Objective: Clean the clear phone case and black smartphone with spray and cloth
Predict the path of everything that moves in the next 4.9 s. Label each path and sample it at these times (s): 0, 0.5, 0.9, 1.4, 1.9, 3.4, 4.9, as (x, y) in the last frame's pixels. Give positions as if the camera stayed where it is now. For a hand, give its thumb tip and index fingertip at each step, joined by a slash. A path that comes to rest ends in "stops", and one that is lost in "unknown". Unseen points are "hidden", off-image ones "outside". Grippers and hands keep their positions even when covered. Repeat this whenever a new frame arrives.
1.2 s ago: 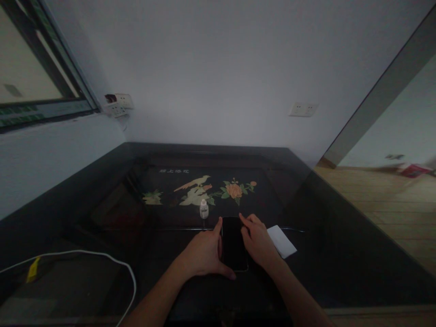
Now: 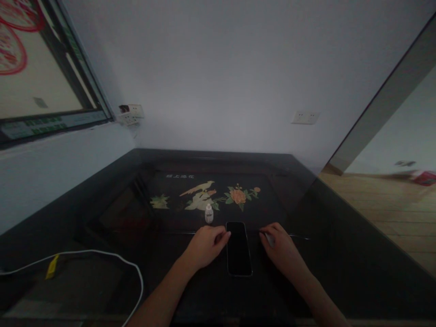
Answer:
black smartphone: (238, 248) (238, 248) (238, 248) (238, 248) (238, 248) (240, 248) (241, 238)
left hand: (230, 233)/(221, 245) (228, 234)/(222, 245) (236, 235)/(227, 231) (249, 235)/(231, 224) (248, 236)/(232, 224) (246, 232)/(228, 225) (248, 235)/(230, 228)
right hand: (262, 233)/(259, 233) (257, 212)/(255, 218) (257, 212)/(255, 219) (254, 214)/(253, 221) (254, 215)/(253, 221) (255, 214)/(253, 221) (245, 223)/(242, 231)

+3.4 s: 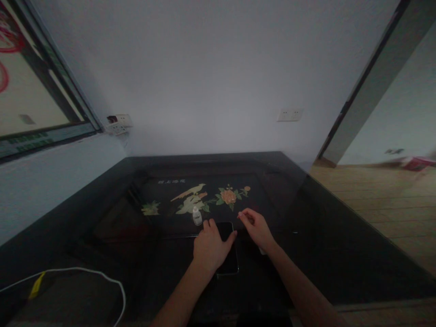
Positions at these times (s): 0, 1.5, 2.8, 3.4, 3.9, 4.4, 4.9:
black smartphone: (228, 248) (229, 238) (235, 238) (234, 239) (237, 239) (233, 232) (231, 231)
left hand: (232, 231)/(215, 226) (234, 234)/(217, 229) (218, 219)/(222, 212) (216, 217)/(222, 222) (220, 219)/(219, 224) (223, 225)/(218, 228) (227, 231)/(220, 232)
right hand: (240, 213)/(239, 220) (230, 223)/(228, 231) (231, 225)/(229, 233) (231, 228)/(227, 233) (232, 226)/(234, 216) (229, 235)/(225, 216) (231, 238)/(223, 219)

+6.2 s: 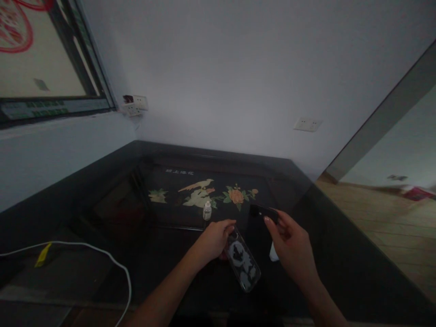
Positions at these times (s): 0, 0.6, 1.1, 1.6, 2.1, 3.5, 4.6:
black smartphone: (266, 218) (256, 237) (253, 238) (249, 240) (257, 236) (251, 246) (249, 248)
clear patterned phone case: (242, 260) (235, 256) (225, 254) (223, 248) stops
left hand: (233, 227)/(237, 226) (229, 225)/(234, 222) (231, 225)/(235, 223) (239, 221)/(241, 219) (261, 261)/(255, 233) (259, 281)/(245, 240) (257, 283)/(242, 242)
right hand: (265, 219)/(264, 213) (261, 214)/(256, 213) (260, 215)/(254, 215) (256, 217)/(250, 217) (263, 216)/(256, 217) (249, 223)/(247, 221) (246, 222)/(244, 225)

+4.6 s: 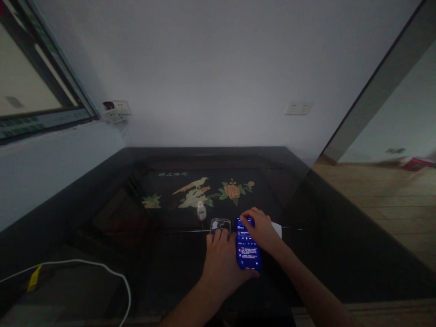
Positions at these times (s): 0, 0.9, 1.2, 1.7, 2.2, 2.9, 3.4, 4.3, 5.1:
left hand: (257, 278)/(239, 238) (258, 280)/(239, 239) (254, 259)/(237, 221) (210, 214)/(206, 201) (209, 215)/(205, 209) stops
right hand: (243, 217)/(241, 219) (243, 218)/(243, 220) (246, 216)/(244, 215) (262, 210)/(262, 213) (234, 209)/(236, 207) (202, 207)/(201, 206) (199, 207)/(201, 206) (197, 210)/(201, 202) (201, 208)/(196, 202)

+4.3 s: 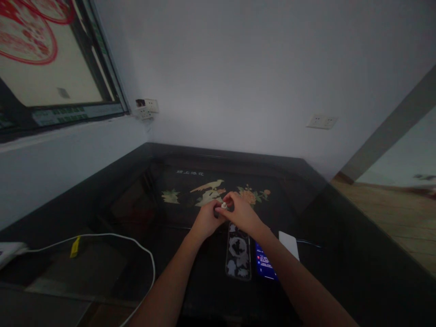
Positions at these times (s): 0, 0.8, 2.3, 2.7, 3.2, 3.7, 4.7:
white bottle cap: (224, 205) (224, 205) (301, 218) (304, 226) (302, 229) (303, 226) (234, 195)
left hand: (227, 217)/(224, 212) (227, 217)/(225, 209) (232, 218)/(224, 205) (221, 199)/(215, 192) (221, 199)/(216, 194) (219, 200)/(215, 194) (229, 216)/(227, 207)
right hand: (219, 210)/(223, 203) (223, 209)/(219, 203) (305, 217)/(300, 214) (308, 223)/(301, 222) (307, 226)/(302, 228) (309, 223)/(303, 222) (235, 194)/(233, 191)

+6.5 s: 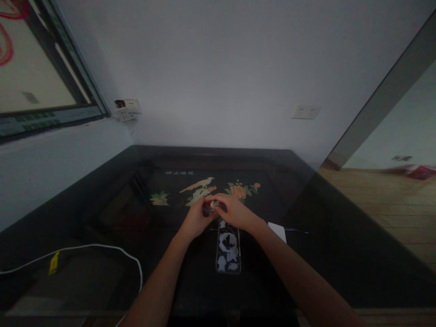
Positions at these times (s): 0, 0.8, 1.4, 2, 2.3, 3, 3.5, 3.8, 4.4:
clear patterned phone case: (228, 245) (228, 245) (228, 245) (228, 245) (228, 245) (228, 245) (228, 246) (235, 246) (243, 234)
white folded cloth: (278, 233) (278, 233) (278, 233) (278, 233) (278, 233) (277, 238) (256, 201) (257, 199) (247, 230)
left hand: (218, 213)/(215, 204) (218, 213)/(213, 207) (216, 214)/(212, 208) (215, 215)/(209, 211) (219, 215)/(210, 208) (223, 227)/(218, 233) (221, 235)/(218, 237) (228, 232)/(224, 235) (237, 220)/(234, 214)
right hand: (214, 206)/(204, 202) (210, 207)/(207, 200) (209, 210)/(207, 206) (209, 210)/(209, 209) (232, 207)/(230, 203) (276, 231)/(275, 228) (258, 195)/(256, 198) (258, 197)/(259, 198) (254, 241)/(237, 234)

